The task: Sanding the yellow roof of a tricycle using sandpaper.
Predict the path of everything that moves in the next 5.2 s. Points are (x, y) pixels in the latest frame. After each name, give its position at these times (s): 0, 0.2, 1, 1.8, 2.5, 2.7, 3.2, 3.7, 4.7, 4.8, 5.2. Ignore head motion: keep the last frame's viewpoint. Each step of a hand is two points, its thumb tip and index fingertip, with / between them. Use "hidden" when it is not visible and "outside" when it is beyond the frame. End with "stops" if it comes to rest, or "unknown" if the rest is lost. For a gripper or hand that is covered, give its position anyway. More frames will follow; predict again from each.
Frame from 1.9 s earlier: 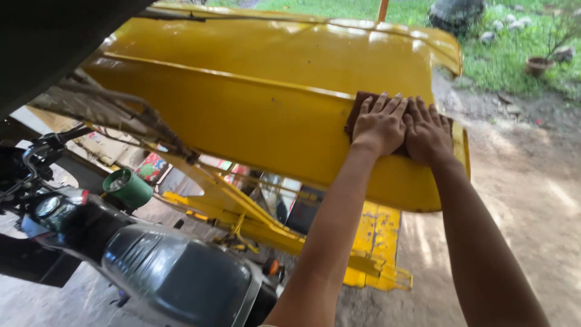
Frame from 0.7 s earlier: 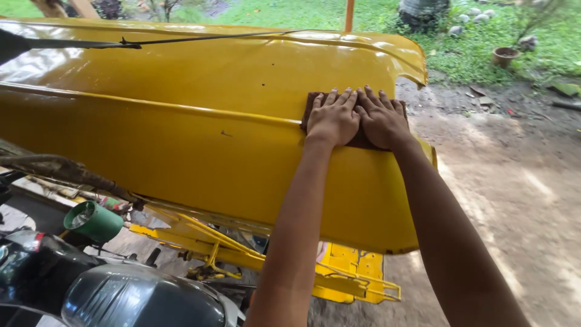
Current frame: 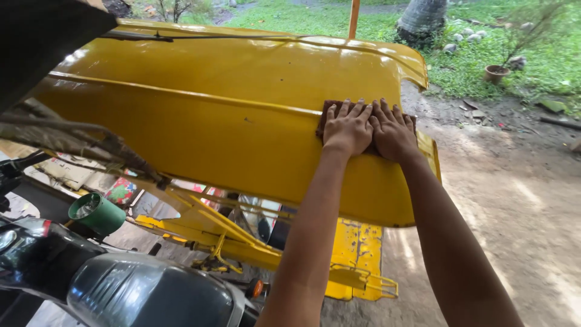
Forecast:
brown sanding pad: (367, 127) (363, 154) (357, 132) (362, 105) (330, 178) (327, 172) (324, 113) (321, 77) (292, 138) (280, 149) (257, 168)
left hand: (369, 123)/(368, 103) (363, 152)/(367, 127) (357, 125)/(361, 105) (361, 100)/(363, 85) (326, 177)/(332, 152) (323, 169)/(329, 146) (320, 107)/(322, 92) (317, 72)/(316, 58) (286, 137)/(289, 116) (274, 150)/(277, 128) (251, 168)/(253, 144)
right hand: (372, 119)/(376, 101) (367, 146)/(376, 122) (362, 120)/(371, 102) (365, 98)/(372, 82) (328, 173)/(341, 144) (326, 164)/(338, 136) (325, 105)/(327, 88) (322, 69)/(320, 55) (290, 130)/(296, 106) (276, 141)/(282, 117) (252, 161)/(260, 135)

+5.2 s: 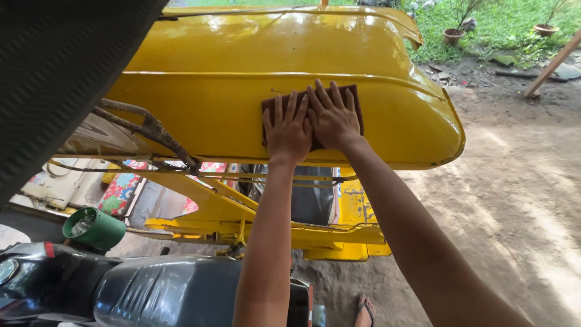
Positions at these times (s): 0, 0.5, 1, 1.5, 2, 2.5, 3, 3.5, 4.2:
brown sanding pad: (312, 119) (300, 78) (344, 35) (377, 36) (406, 80) (417, 125) (400, 76) (393, 50) (412, 98)
left hand: (307, 119)/(305, 96) (296, 76)/(293, 58) (345, 29)/(338, 17) (379, 29)/(375, 16) (413, 74)/(411, 58) (421, 123)/(425, 101) (407, 68)/(406, 52) (397, 44)/(391, 29) (413, 97)/(411, 75)
right hand: (308, 112)/(310, 86) (298, 72)/(299, 52) (344, 26)/(340, 13) (377, 33)/(375, 19) (413, 70)/(416, 54) (424, 116)/(431, 94) (406, 65)/(407, 50) (396, 42)/(393, 26) (417, 88)/(418, 66)

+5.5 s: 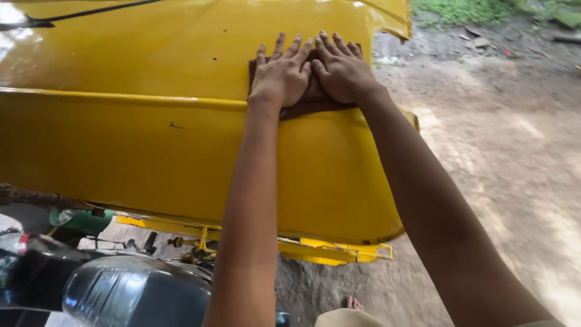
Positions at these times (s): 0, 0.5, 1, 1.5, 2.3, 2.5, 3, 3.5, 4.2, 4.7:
brown sanding pad: (307, 82) (302, 103) (272, 208) (271, 184) (293, 41) (290, 39) (283, 107) (278, 185) (279, 53) (274, 12)
left hand: (308, 63)/(309, 39) (300, 96)/(302, 71) (266, 209)/(273, 175) (267, 182)/(274, 147) (292, 36)/(291, 13) (290, 39)/(288, 14) (280, 105)/(284, 74) (274, 191)/(285, 160) (275, 50)/(278, 28) (271, 11)/outside
right hand: (314, 62)/(320, 36) (305, 96)/(310, 63) (275, 206)/(285, 166) (273, 178)/(285, 138) (295, 31)/(299, 7) (292, 39)/(294, 15) (287, 102)/(290, 72) (284, 184)/(295, 148) (282, 45)/(287, 23) (276, 7)/outside

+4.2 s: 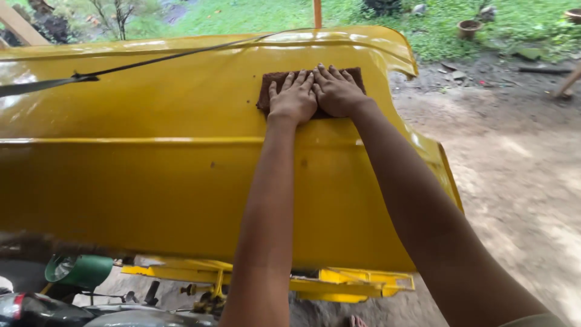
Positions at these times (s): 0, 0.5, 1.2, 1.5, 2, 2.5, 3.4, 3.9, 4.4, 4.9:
brown sanding pad: (312, 94) (300, 58) (305, 176) (300, 237) (299, 164) (304, 67) (305, 112) (301, 220) (280, 163) (298, 66)
left hand: (311, 91)/(311, 73) (300, 58)/(297, 44) (300, 185)/(301, 153) (292, 256)/(298, 212) (295, 167)/(297, 138) (303, 66)/(302, 49) (304, 113)/(305, 90) (298, 229)/(299, 193) (275, 168)/(276, 139) (296, 62)/(296, 47)
right hand: (315, 87)/(316, 67) (303, 54)/(300, 38) (310, 172)/(310, 142) (303, 234)/(307, 195) (306, 158)/(306, 130) (308, 64)/(306, 46) (311, 110)/(311, 89) (305, 218)/(308, 182) (283, 159)/(284, 131) (299, 60)/(301, 44)

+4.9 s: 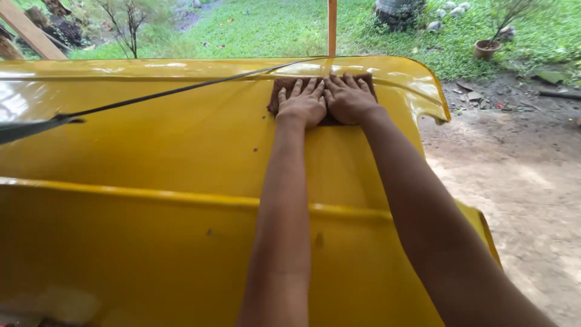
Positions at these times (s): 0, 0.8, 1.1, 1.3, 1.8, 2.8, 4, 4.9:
brown sanding pad: (323, 101) (338, 135) (346, 233) (348, 305) (355, 276) (366, 87) outside (370, 165)
left hand: (322, 98)/(322, 80) (339, 134)/(340, 111) (345, 244)/(348, 205) (347, 321)/(352, 270) (357, 295)/(361, 248) (371, 82)/(368, 64) outside/(390, 309) (376, 170)/(375, 140)
right hand: (325, 95)/(327, 76) (344, 132)/(345, 107) (354, 230)/(355, 194) (356, 307)/(362, 259) (364, 265)/(368, 224) (374, 76)/(372, 61) outside/(397, 283) (380, 157)/(378, 132)

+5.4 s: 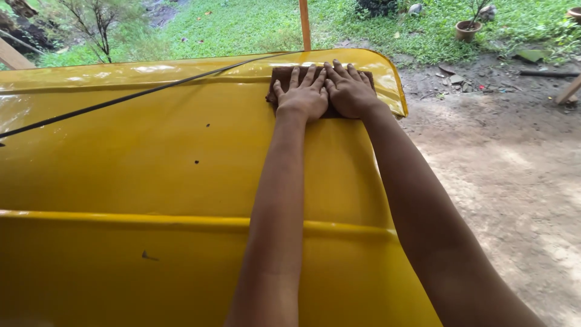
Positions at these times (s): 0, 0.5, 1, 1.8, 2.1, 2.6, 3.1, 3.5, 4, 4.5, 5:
brown sanding pad: (322, 93) (311, 102) (307, 189) (283, 322) (289, 216) (286, 155) (267, 265) outside (313, 230) (318, 137) (332, 95)
left hand: (324, 90)/(323, 70) (312, 100)/(312, 77) (303, 204)/(305, 170) outside/(283, 291) (284, 230)/(284, 192) (285, 160)/(281, 131) (261, 287)/(261, 241) outside (317, 243)/(312, 204) (325, 141)/(316, 114) (343, 96)/(335, 73)
right hand: (328, 82)/(328, 63) (317, 100)/(316, 79) (319, 185)/(314, 161) (289, 316)/(296, 265) (297, 208)/(296, 176) (287, 151)/(287, 120) (275, 259)/(272, 218) outside/(328, 310) (323, 218)/(321, 182) (326, 128)/(319, 103) (339, 87)/(332, 70)

